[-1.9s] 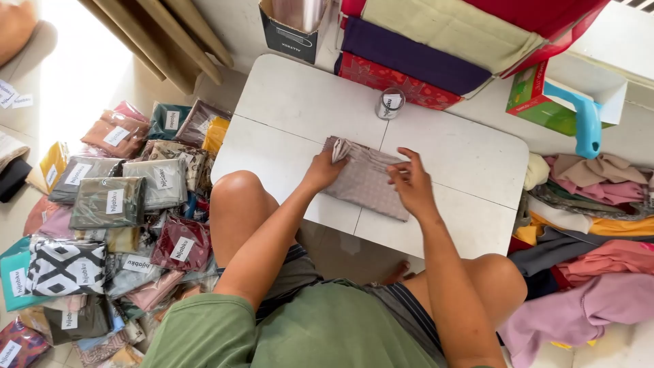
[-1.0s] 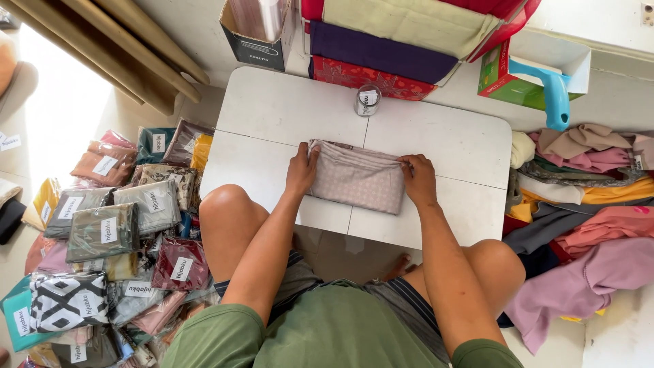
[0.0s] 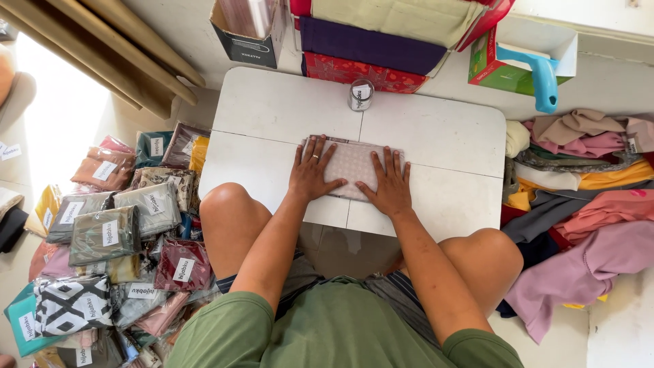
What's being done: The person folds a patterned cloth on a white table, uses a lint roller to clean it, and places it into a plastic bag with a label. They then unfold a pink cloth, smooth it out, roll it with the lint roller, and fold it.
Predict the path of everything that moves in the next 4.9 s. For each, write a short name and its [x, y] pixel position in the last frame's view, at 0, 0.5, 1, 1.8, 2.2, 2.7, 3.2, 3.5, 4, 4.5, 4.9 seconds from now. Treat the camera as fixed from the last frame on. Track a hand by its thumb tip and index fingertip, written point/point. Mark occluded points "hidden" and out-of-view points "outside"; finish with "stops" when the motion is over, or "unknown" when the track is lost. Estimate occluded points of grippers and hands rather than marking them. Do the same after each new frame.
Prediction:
mauve patterned cloth: [353, 170] [362, 174] [355, 170] [347, 175] [350, 177] [342, 181] [348, 184] [349, 181] [347, 179] [350, 177] [352, 172]
blue-handled lint roller: [538, 70] [552, 70] [484, 101] [344, 175] [322, 171] [356, 168] [323, 162] [351, 164] [357, 160] [396, 198] [309, 186]
left hand: [346, 181]/[333, 145] [323, 181]/[323, 167] [302, 173]/[306, 160] [296, 158]/[300, 153] [294, 153]/[297, 149] [301, 154]/[305, 153] [304, 157]/[309, 152] [309, 168]/[311, 157] [301, 174]/[312, 155] [299, 166]/[313, 159] [299, 158]/[312, 151]
right hand: [357, 182]/[373, 154] [543, 64]/[605, 69] [494, 131]/[504, 105] [356, 179]/[345, 171] [333, 176]/[322, 167] [370, 172]/[359, 164] [339, 164]/[326, 157] [368, 168]/[356, 159] [377, 166]/[363, 155] [416, 204]/[403, 194] [327, 193]/[312, 181]

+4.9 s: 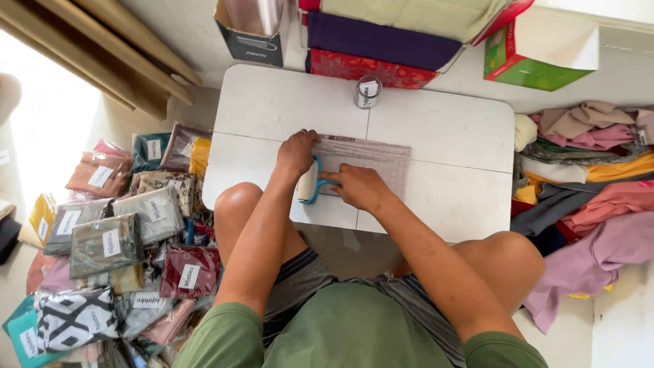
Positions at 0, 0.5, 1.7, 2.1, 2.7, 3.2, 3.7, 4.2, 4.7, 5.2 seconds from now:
blue-handled lint roller: [314, 181] [420, 184] [402, 174] [403, 179] [324, 170] [327, 155] [408, 175] [409, 178] [396, 189] [320, 172]
left hand: [303, 153]/[316, 146] [308, 169]/[318, 153] [296, 173]/[307, 148] [299, 166]/[308, 148] [298, 153]/[306, 139] [308, 161]/[307, 151] [311, 168]/[310, 152] [304, 173]/[309, 149] [302, 160]/[306, 152] [306, 151]/[307, 142]
right hand: [335, 188]/[319, 176] [446, 201]/[434, 182] [411, 196]/[413, 180] [422, 194]/[414, 179] [346, 178]/[331, 165] [347, 160]/[333, 149] [418, 199]/[419, 180] [413, 200]/[417, 184] [421, 200]/[404, 187] [345, 186]/[330, 169]

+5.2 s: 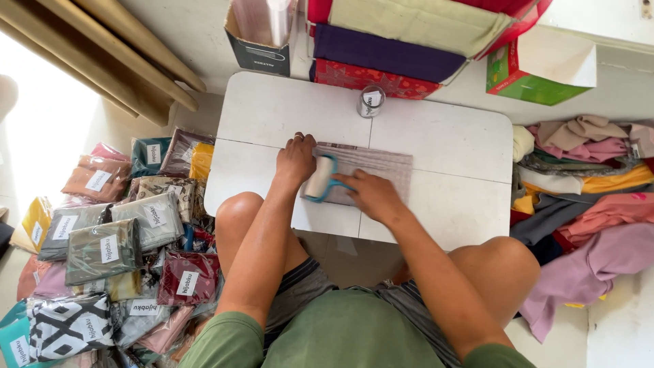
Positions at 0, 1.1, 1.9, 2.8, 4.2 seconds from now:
mauve patterned cloth: [359, 172] [360, 183] [360, 177] [369, 157] [362, 168]
blue-handled lint roller: [325, 179] [613, 67] [556, 80] [556, 80] [414, 167]
left hand: [309, 158]/[311, 149] [324, 171]/[331, 145] [319, 161]/[333, 135] [323, 176]/[332, 169] [312, 179]/[321, 152]
right hand: [350, 194]/[335, 176] [601, 107]/[631, 75] [395, 176]/[418, 143] [426, 188]/[416, 182] [437, 176]/[431, 162]

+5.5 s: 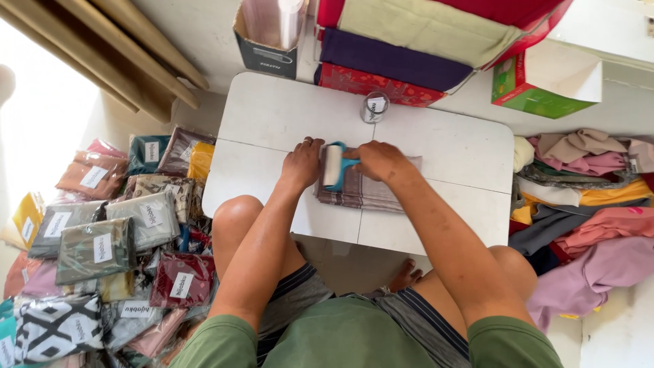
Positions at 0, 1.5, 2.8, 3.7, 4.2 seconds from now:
blue-handled lint roller: [337, 166] [358, 159] [335, 188] [407, 204] [409, 197]
left hand: [315, 162]/[320, 143] [319, 182]/[327, 156] [313, 160]/[328, 152] [317, 186]/[327, 157] [311, 185]/[320, 159]
right hand: [355, 168]/[347, 159] [380, 167]/[370, 153] [356, 195]/[345, 182] [415, 223]/[419, 208] [418, 213]/[420, 199]

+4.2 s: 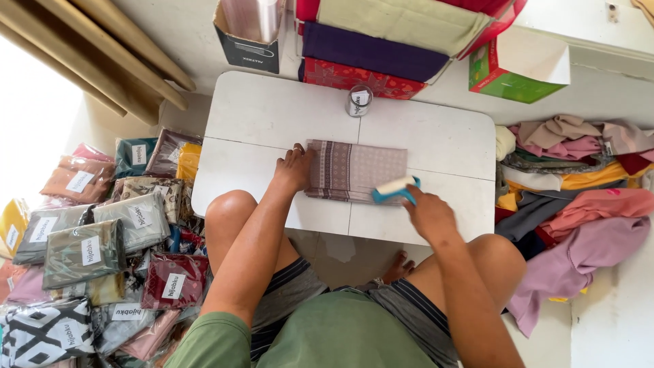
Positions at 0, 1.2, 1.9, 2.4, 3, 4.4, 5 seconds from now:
blue-handled lint roller: [399, 190] [320, 162] [408, 179] [313, 176] [408, 187] [535, 80] [535, 80]
left hand: [301, 184]/[309, 158] [306, 157]/[311, 141] [304, 178]/[313, 154] [301, 161]/[310, 145] [311, 179]/[317, 159] [334, 167]/[332, 142] [384, 171]/[371, 149]
right hand: [407, 204]/[409, 191] [343, 168]/[330, 155] [436, 192]/[426, 174] [338, 185]/[325, 169] [422, 214]/[427, 192] [406, 154]/[440, 138] [394, 177]/[406, 169]

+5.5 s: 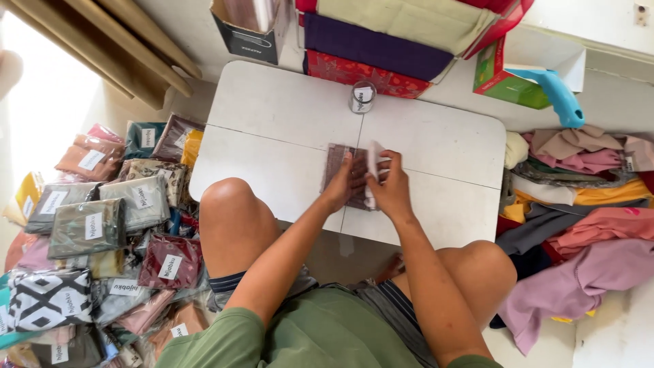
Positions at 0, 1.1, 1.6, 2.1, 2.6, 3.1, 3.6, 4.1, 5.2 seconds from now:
clear plastic bag: hidden hidden hidden hidden outside outside outside [362, 152] [338, 104]
left hand: [345, 150]/[361, 156] [333, 172]/[321, 156] [353, 181]/[344, 151] [337, 140]/[327, 113] outside outside outside [345, 100]/[350, 95] [331, 107]/[330, 98]
right hand: [370, 176]/[383, 156] [340, 178]/[336, 154] [343, 177]/[350, 151] [353, 184]/[362, 145] [408, 170]/[408, 150] [408, 164]/[408, 142] [414, 149]/[419, 121] [405, 147]/[395, 138] [410, 118]/[399, 118]

